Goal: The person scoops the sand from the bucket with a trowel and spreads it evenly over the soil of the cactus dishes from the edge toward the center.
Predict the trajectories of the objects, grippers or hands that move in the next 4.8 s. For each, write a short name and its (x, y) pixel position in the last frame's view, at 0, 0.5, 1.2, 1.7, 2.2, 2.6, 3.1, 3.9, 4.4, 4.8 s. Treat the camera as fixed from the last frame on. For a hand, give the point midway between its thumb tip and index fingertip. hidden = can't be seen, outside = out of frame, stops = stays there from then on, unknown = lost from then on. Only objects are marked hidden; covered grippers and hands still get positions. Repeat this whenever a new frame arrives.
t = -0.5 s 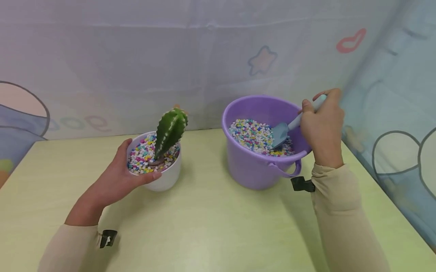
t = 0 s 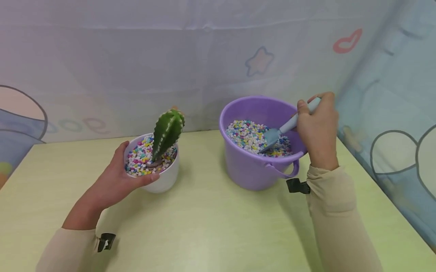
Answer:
right hand: (300, 102) (299, 103) (300, 103) (300, 104) (300, 104) (299, 104) (288, 110) (283, 113) stops

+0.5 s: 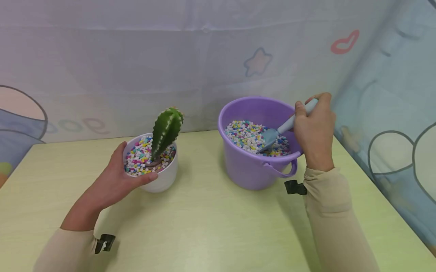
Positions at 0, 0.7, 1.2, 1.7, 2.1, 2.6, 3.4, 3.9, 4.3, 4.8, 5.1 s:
right hand: (297, 103) (298, 104) (298, 104) (298, 105) (297, 105) (286, 111) (281, 113) (283, 109) (282, 111) stops

